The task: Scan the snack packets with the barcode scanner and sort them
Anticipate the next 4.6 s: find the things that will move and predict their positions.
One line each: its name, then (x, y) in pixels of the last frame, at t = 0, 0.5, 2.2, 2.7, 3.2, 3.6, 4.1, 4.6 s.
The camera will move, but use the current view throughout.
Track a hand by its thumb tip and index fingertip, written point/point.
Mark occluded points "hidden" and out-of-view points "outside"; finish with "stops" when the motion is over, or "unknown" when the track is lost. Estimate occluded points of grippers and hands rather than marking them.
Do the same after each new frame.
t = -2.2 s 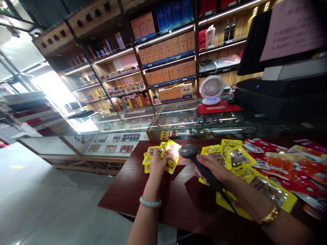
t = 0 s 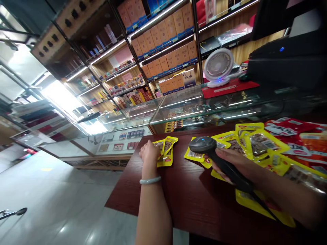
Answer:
yellow snack packet: (159, 147) hidden (183, 136) (188, 137) (195, 135) (203, 156) stops
yellow snack packet: hidden (179, 159) (179, 159) (179, 159) (179, 159) (172, 156) (180, 156) (180, 155)

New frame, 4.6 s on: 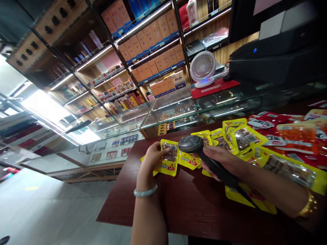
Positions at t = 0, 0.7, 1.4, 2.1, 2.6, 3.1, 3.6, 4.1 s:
black barcode scanner: (204, 157) (205, 157) (206, 155) (210, 152) (210, 151) (209, 151) (207, 152) (210, 151)
yellow snack packet: (169, 158) (200, 167) (200, 167) (200, 167) (200, 167) (186, 160) (171, 154) hidden
yellow snack packet: (144, 160) (154, 163) (171, 150) (185, 160) stops
left hand: (170, 150)/(166, 148) (148, 149)/(144, 151) (160, 139)/(158, 144) (175, 137)/(178, 136) (184, 146)/(183, 146) (179, 142)/(174, 144) (163, 138)/(160, 142) unknown
right hand: (201, 148)/(203, 160) (203, 148)/(201, 161) (205, 147)/(205, 161) (209, 142)/(206, 154) (208, 142)/(203, 153) (208, 142)/(203, 154) (206, 144)/(204, 156) (208, 142)/(206, 155)

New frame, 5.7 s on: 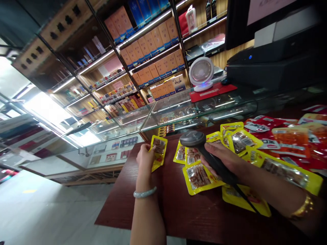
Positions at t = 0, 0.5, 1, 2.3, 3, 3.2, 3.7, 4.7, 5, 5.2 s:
black barcode scanner: (206, 153) (206, 153) (202, 160) (203, 159) (208, 151) (208, 148) (205, 154) (210, 149) (210, 150) (207, 153)
yellow snack packet: (180, 154) (181, 153) (175, 146) hidden (151, 151) (151, 151) hidden hidden hidden hidden
yellow snack packet: (193, 156) (193, 156) (193, 156) (171, 143) (166, 148) (163, 149) hidden hidden hidden hidden
yellow snack packet: hidden hidden hidden (193, 159) (193, 159) (195, 155) (176, 147) (169, 146) (166, 148) hidden
yellow snack packet: (199, 178) (199, 178) (199, 178) (199, 178) (199, 178) (199, 178) (199, 178) (199, 178) (200, 179) (180, 152)
left hand: (156, 146)/(151, 147) (179, 150)/(175, 152) (169, 142)/(168, 145) (164, 140)/(164, 145) (169, 142)/(168, 143) (187, 152)/(185, 153) (165, 143)/(165, 146) (173, 149)/(171, 149) (194, 165)/(189, 163) (173, 146)/(168, 150)
right hand: (204, 143)/(207, 160) (204, 143)/(205, 157) (200, 152)/(199, 163) (201, 149)/(202, 161) (206, 142)/(208, 157) (207, 139)/(208, 155) (202, 146)/(205, 158) (206, 139)/(206, 151) (205, 139)/(207, 152) (203, 144)/(206, 156)

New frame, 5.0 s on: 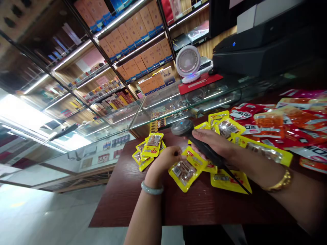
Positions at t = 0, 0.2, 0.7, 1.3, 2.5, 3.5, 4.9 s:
black barcode scanner: (196, 141) (194, 145) (191, 151) (220, 127) (226, 138) (229, 134) (229, 135)
yellow snack packet: (185, 171) (167, 146) (159, 141) (152, 144) hidden hidden hidden
yellow snack packet: hidden hidden (200, 134) (210, 141) (163, 135) (169, 140) hidden
yellow snack packet: hidden hidden hidden hidden (198, 138) (212, 139) (174, 137)
left hand: (184, 156)/(180, 156) (163, 141)/(159, 145) (152, 138)/(151, 144) (196, 143)/(188, 146) (156, 134)/(152, 134) (210, 144)/(200, 138) (187, 137)/(179, 135)
right hand: (190, 131)/(194, 143) (189, 136)/(193, 147) (187, 143)/(192, 154) (214, 118)/(224, 136) (222, 131)/(224, 141) (224, 127)/(228, 139) (224, 127)/(230, 139)

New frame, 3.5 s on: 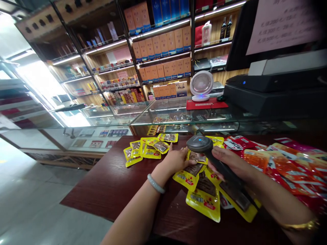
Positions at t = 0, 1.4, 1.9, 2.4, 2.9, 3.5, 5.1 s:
black barcode scanner: (213, 158) (212, 159) (211, 160) (210, 161) (209, 163) (208, 169) (211, 161)
yellow snack packet: (197, 158) (165, 145) (166, 150) (166, 150) (166, 150) hidden hidden
yellow snack packet: (189, 175) (189, 175) (186, 172) (181, 175) (177, 178) (174, 172) hidden
yellow snack packet: (204, 194) (204, 194) (204, 194) (204, 194) (204, 194) (204, 194) (181, 160)
left hand: (196, 163)/(190, 154) (178, 149)/(171, 145) (194, 168)/(188, 154) (183, 164)/(178, 156) (177, 157)/(173, 158) (172, 151)/(172, 153) (170, 146)/(168, 146)
right hand: (209, 150)/(211, 163) (209, 151)/(212, 163) (207, 152)/(211, 162) (207, 155)/(211, 165) (206, 157)/(208, 164) (205, 162)/(202, 168) (209, 154)/(210, 164)

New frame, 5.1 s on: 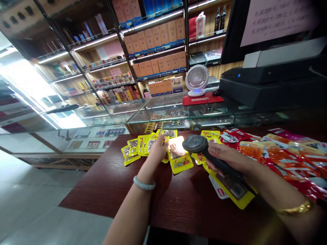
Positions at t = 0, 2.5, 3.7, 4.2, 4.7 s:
black barcode scanner: (208, 155) (213, 147) (255, 227) (242, 203) (246, 200)
yellow snack packet: (179, 155) (167, 148) hidden hidden hidden
yellow snack packet: hidden (141, 157) (146, 172) stops
long yellow snack packet: (235, 186) (235, 186) (182, 156) (151, 158) (155, 157)
left hand: (168, 142)/(166, 142) (137, 157)/(131, 154) (165, 153)/(161, 155) (140, 153)/(128, 149) (210, 152)/(198, 146)
right hand: (206, 148)/(207, 157) (212, 140)/(213, 150) (255, 221)/(230, 206) (245, 199)/(224, 194) (251, 192)/(232, 195)

